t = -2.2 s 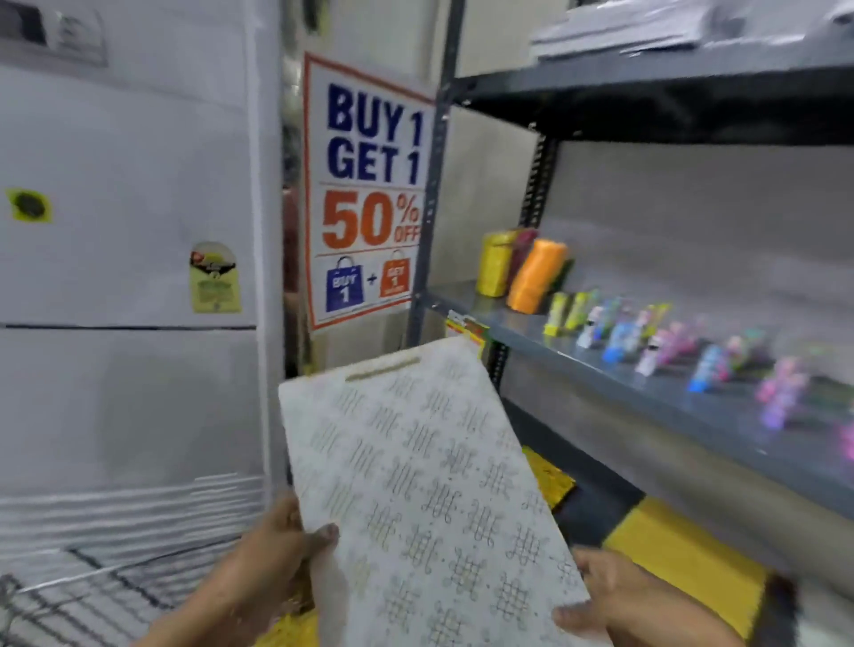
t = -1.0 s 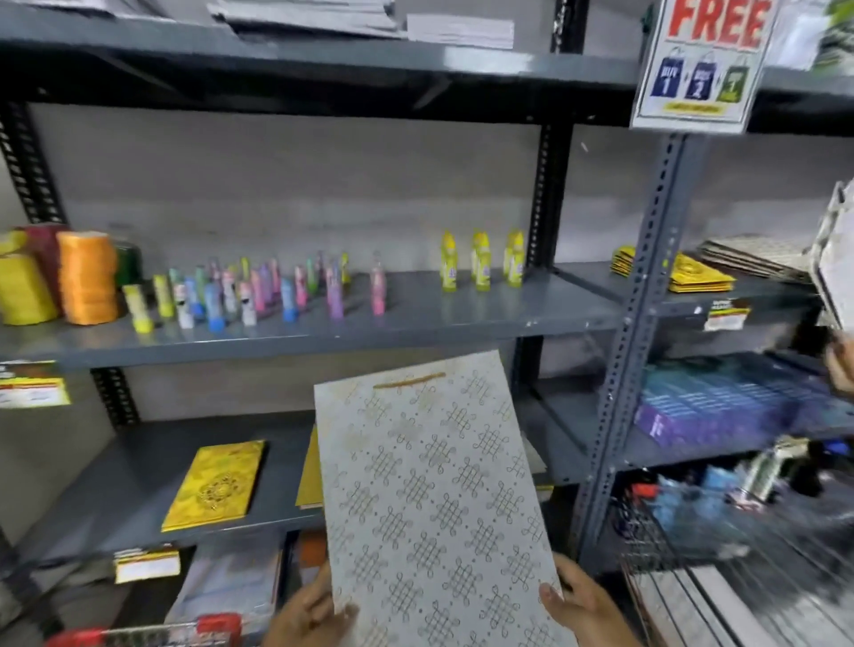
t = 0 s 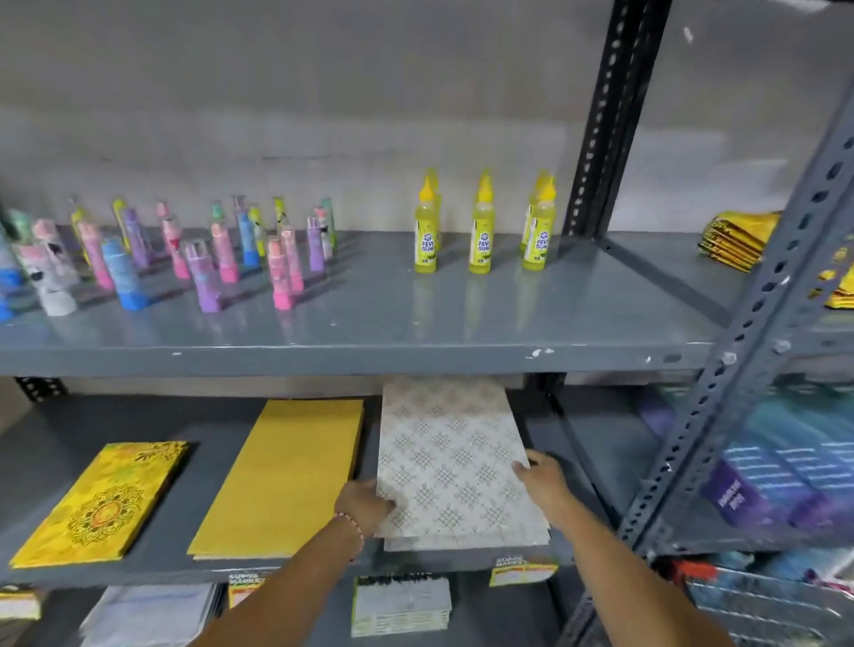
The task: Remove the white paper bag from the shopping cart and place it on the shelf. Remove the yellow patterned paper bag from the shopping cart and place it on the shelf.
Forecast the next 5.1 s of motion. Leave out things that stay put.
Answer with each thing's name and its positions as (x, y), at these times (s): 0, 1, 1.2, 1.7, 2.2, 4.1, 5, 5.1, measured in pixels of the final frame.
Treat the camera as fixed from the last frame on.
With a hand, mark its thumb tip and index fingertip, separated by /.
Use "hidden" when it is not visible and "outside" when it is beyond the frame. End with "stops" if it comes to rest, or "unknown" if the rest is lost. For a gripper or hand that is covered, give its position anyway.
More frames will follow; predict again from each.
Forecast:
white paper bag with gold pattern: (451, 456) (456, 466) (453, 467) (440, 438) stops
left hand: (396, 501)/(388, 490) (403, 566)/(391, 523) (396, 569)/(391, 530) (351, 534)/(320, 507) outside outside outside outside
right hand: (512, 465)/(517, 458) (525, 563)/(523, 511) (528, 562)/(528, 511) (432, 502)/(443, 445) outside outside (110, 583)/(99, 577) (127, 575)/(115, 575)

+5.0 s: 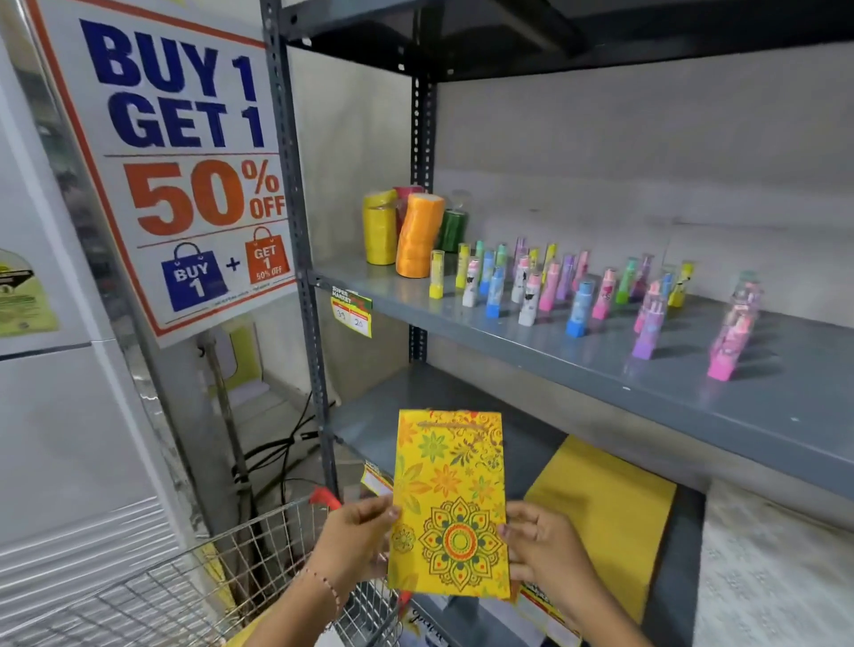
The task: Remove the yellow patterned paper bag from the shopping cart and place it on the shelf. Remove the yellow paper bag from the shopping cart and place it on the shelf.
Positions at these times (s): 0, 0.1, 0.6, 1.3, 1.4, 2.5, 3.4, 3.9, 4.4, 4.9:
yellow floral patterned paper bag: (450, 503) (449, 498) (449, 434) (450, 452) stops
plain yellow paper bag: outside outside outside outside outside outside outside (176, 588) (419, 425) (718, 406)
left hand: (399, 518)/(411, 512) (397, 526)/(409, 522) (406, 433)/(413, 429) (404, 449)/(419, 441) (404, 452)/(420, 442) outside outside (180, 568)/(191, 554) (316, 444)/(331, 416) (524, 383)/(560, 342)
right hand: (498, 531)/(491, 521) (492, 528)/(485, 523) (463, 471)/(463, 461) (453, 475)/(461, 479) (453, 476)/(461, 478) (252, 590)/(241, 594) outside/(217, 642) (231, 537)/(214, 526) (517, 479)/(520, 464) outside

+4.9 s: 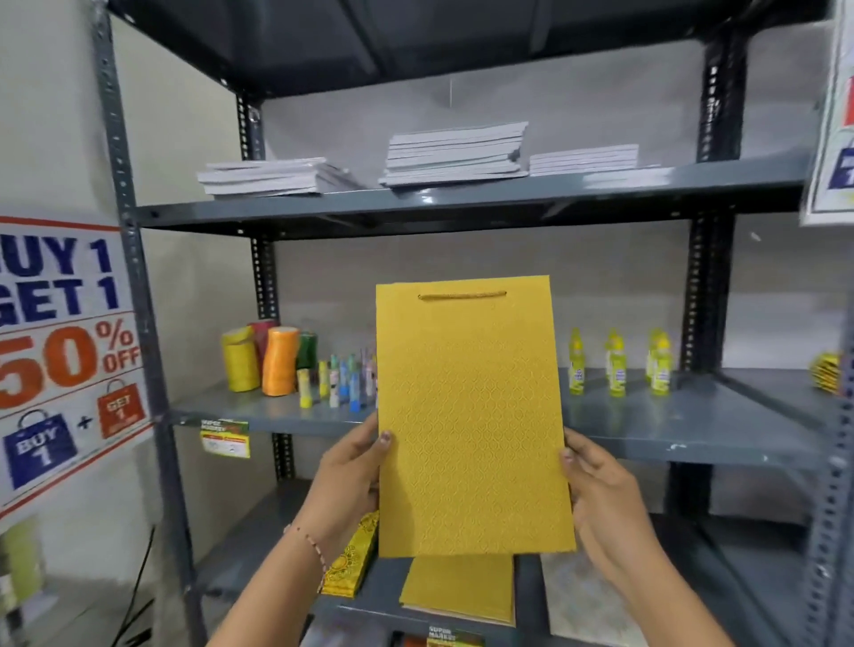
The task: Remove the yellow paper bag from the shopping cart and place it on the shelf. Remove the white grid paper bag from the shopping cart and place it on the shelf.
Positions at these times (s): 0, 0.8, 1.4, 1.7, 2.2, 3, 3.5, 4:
plain yellow paper bag: (471, 416) (459, 614) (453, 522) (457, 530) (452, 528) (451, 522) (449, 508) (449, 508)
left hand: (387, 435)/(401, 407) outside (421, 539)/(422, 540) (421, 552)/(422, 551) (418, 546)/(418, 549) (411, 568)/(423, 566) outside outside
right hand: (559, 450)/(548, 432) outside/(521, 646) (507, 558)/(503, 550) (502, 579)/(511, 562) (498, 578)/(507, 553) (512, 592)/(515, 567) (384, 572)/(373, 550) outside

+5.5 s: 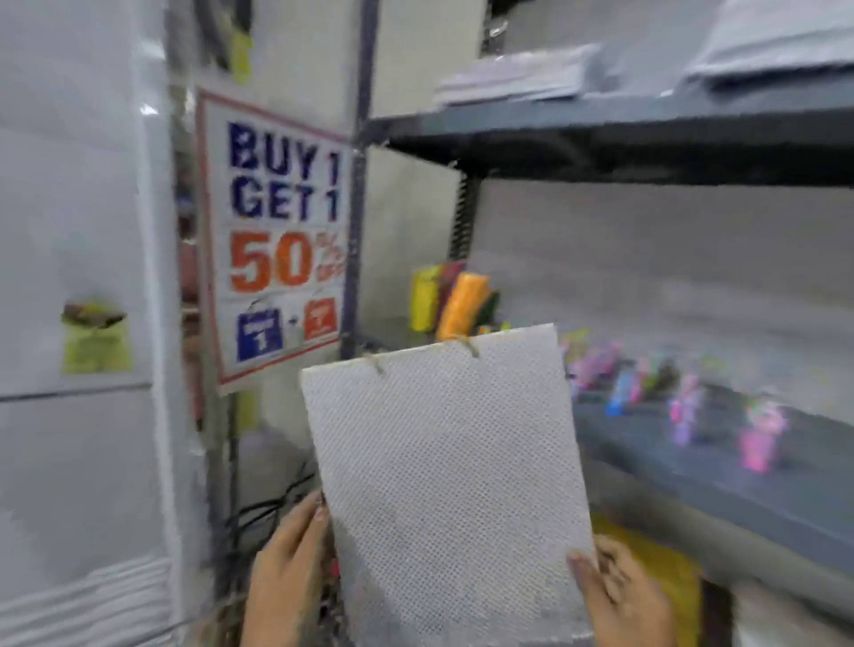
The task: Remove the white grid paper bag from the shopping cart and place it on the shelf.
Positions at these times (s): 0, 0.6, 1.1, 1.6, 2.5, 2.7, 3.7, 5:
white grid paper bag: (451, 494) outside hidden hidden outside outside outside outside
left hand: (292, 508)/(304, 485) (781, 634)/(734, 518) unknown
right hand: (568, 563)/(567, 554) outside unknown

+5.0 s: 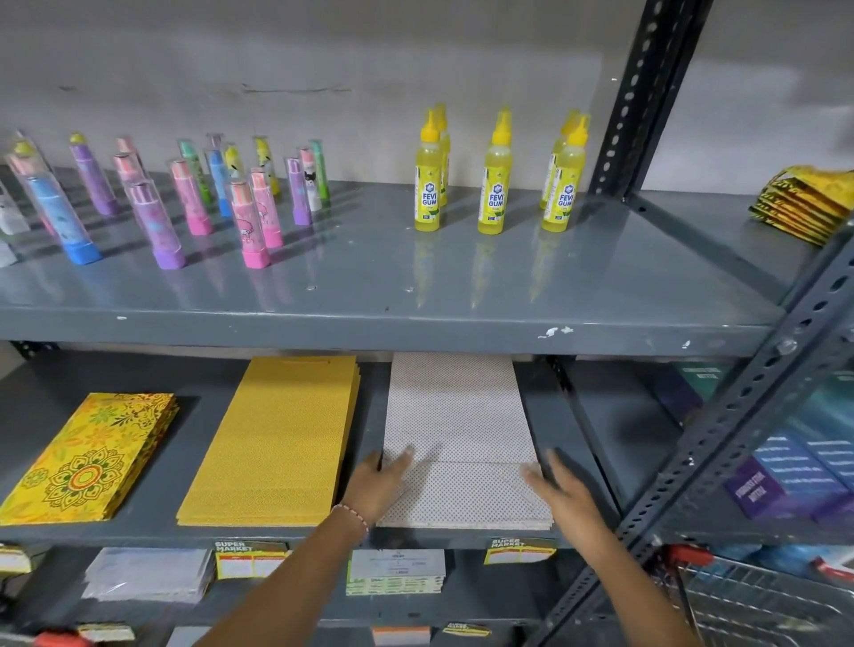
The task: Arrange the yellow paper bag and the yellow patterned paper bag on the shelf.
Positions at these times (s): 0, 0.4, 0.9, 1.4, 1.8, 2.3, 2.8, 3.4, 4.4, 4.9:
yellow floral patterned paper bag: (91, 455) (91, 455) (91, 455) (91, 455) (91, 455) (91, 455) (93, 456) (110, 451) (101, 448) (102, 449)
plain yellow paper bag: (275, 438) (275, 438) (296, 442) (301, 439) (299, 439) (276, 438) (276, 438) (276, 438) (276, 438) (268, 440)
left hand: (422, 454)/(398, 452) (385, 436)/(401, 464) (205, 544)/(190, 470) (192, 540)/(208, 485) (197, 545)/(212, 491) (156, 526)/(127, 450) outside/(24, 471) (14, 533)/(42, 465) (10, 520)/(21, 474) (174, 554)/(188, 508)
right hand: (518, 472)/(541, 449) (545, 464)/(549, 458) (281, 546)/(321, 452) (296, 536)/(328, 470) (309, 537)/(340, 470) (256, 536)/(291, 459) (76, 536)/(137, 467) (92, 521)/(129, 471) (79, 525)/(117, 469) (287, 544)/(323, 482)

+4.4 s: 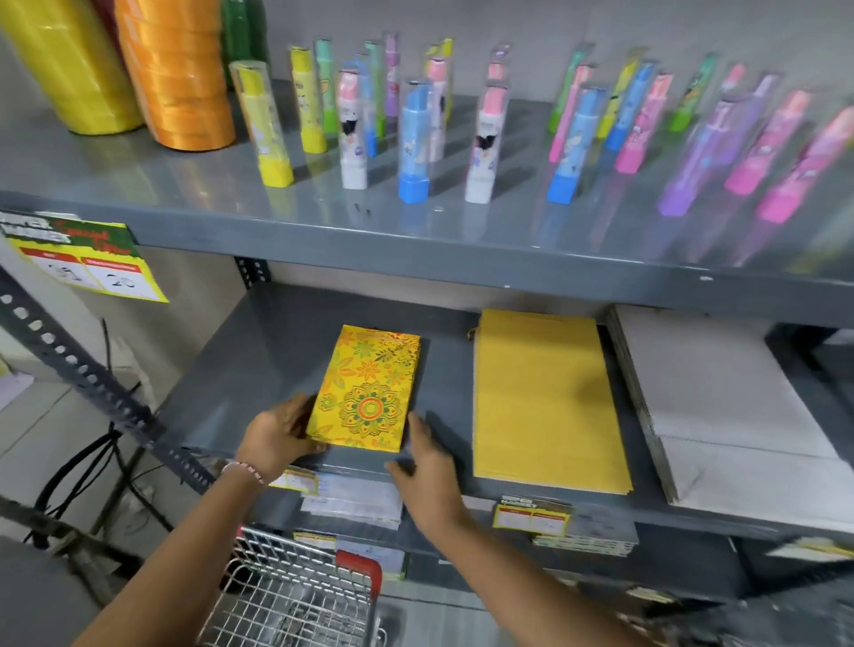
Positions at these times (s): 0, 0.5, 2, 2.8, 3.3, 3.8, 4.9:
plain yellow paper bag: (546, 398) (547, 401) (549, 392) (583, 396) (566, 391) (561, 398) (563, 400)
white grid paper bag: (727, 411) (727, 411) (727, 411) (736, 428) (748, 422) stops
left hand: (320, 448)/(315, 405) (498, 506)/(496, 462) (489, 476)/(484, 438) (734, 518)/(727, 474) (530, 459)/(503, 448) (494, 468)/(491, 438) (462, 435)/(428, 393)
right hand: (389, 463)/(407, 412) (602, 512)/(631, 454) (602, 495)/(620, 452) outside (616, 493)/(614, 444) (622, 504)/(617, 457) (599, 496)/(607, 446)

